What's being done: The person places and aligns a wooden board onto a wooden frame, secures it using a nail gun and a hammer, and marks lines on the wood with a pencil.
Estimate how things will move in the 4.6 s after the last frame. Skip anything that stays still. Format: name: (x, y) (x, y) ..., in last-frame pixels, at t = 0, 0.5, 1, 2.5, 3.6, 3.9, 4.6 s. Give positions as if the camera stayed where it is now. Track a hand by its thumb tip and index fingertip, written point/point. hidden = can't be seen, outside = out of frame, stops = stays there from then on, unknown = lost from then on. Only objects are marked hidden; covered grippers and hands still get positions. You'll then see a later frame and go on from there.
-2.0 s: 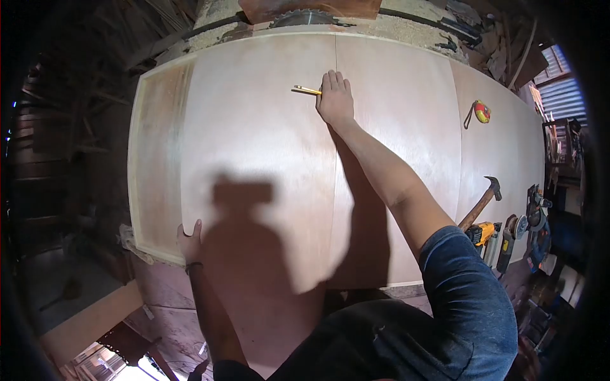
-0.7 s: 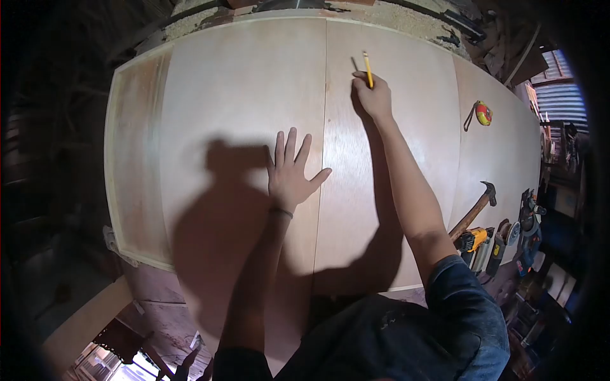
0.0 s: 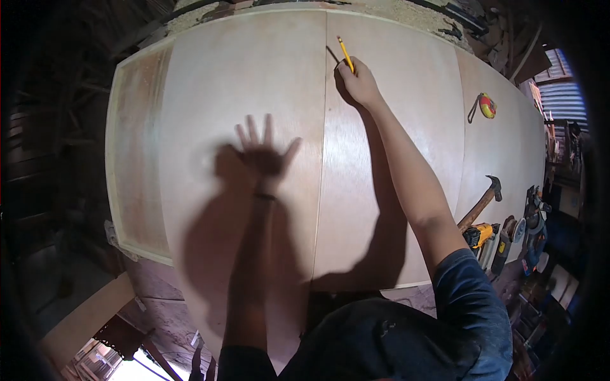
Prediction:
yellow pencil: (347, 56) (335, 64) (337, 66) (339, 64) (307, 78) (304, 35) (301, 30)
left hand: (296, 143)/(268, 116) (163, 190)/(166, 204) (159, 187)/(172, 211) (159, 187)/(170, 205) (163, 191)/(171, 203) (160, 193)/(168, 205) (166, 200)/(162, 193)
right hand: (340, 64)/(342, 68) (328, 76)/(332, 74) (332, 78)/(334, 84) (328, 80)/(328, 81) (315, 82)/(321, 61) (308, 37)/(315, 23) (308, 32)/(316, 25)

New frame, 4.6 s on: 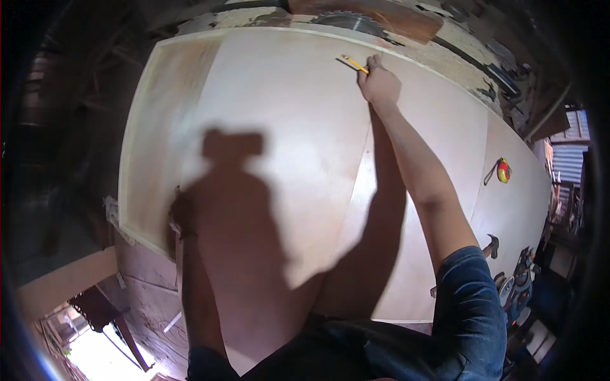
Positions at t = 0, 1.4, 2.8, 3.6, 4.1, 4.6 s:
yellow pencil: (356, 65) (382, 127) (360, 70) (366, 70) stops
large plywood board: (261, 197) (250, 250) (269, 193) (261, 205) (263, 195) (261, 187)
left hand: (182, 196)/(178, 188) (358, 206)/(359, 177) (361, 205)/(364, 177) (359, 204)/(360, 173) (196, 186)/(179, 188) (196, 185)/(175, 188)
right hand: (363, 69)/(371, 63) (372, 125)/(376, 115) (366, 65)/(373, 53) stops

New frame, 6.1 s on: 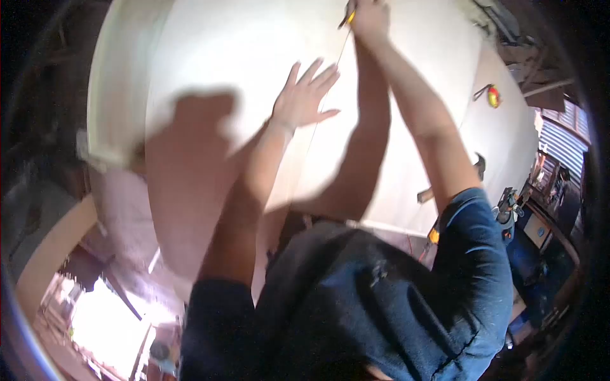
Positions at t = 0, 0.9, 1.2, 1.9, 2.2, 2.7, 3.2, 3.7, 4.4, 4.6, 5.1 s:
yellow pencil: (350, 17) outside outside (303, 191) (303, 186) (304, 185) (305, 185) (303, 185) (283, 181) (175, 159) (143, 149)
large plywood board: (229, 129) (232, 107) (222, 132) (244, 159) stops
left hand: (337, 110)/(337, 72) (339, 108)/(338, 72) (336, 103)/(338, 71) (331, 103)/(333, 74) (330, 103)/(333, 75) (331, 105)/(332, 77) (332, 107)/(330, 78) (312, 104)/(300, 79) (206, 127)/(174, 115) (200, 126)/(175, 115) (203, 122)/(173, 112)
right hand: (349, 3)/outside outside outside (279, 205)/(293, 200) (281, 198)/(292, 196) (281, 198)/(292, 196) (283, 198)/(289, 197) (285, 192)/(298, 193) (266, 184)/(280, 187) (160, 159)/(174, 160) (138, 163)/(144, 159)

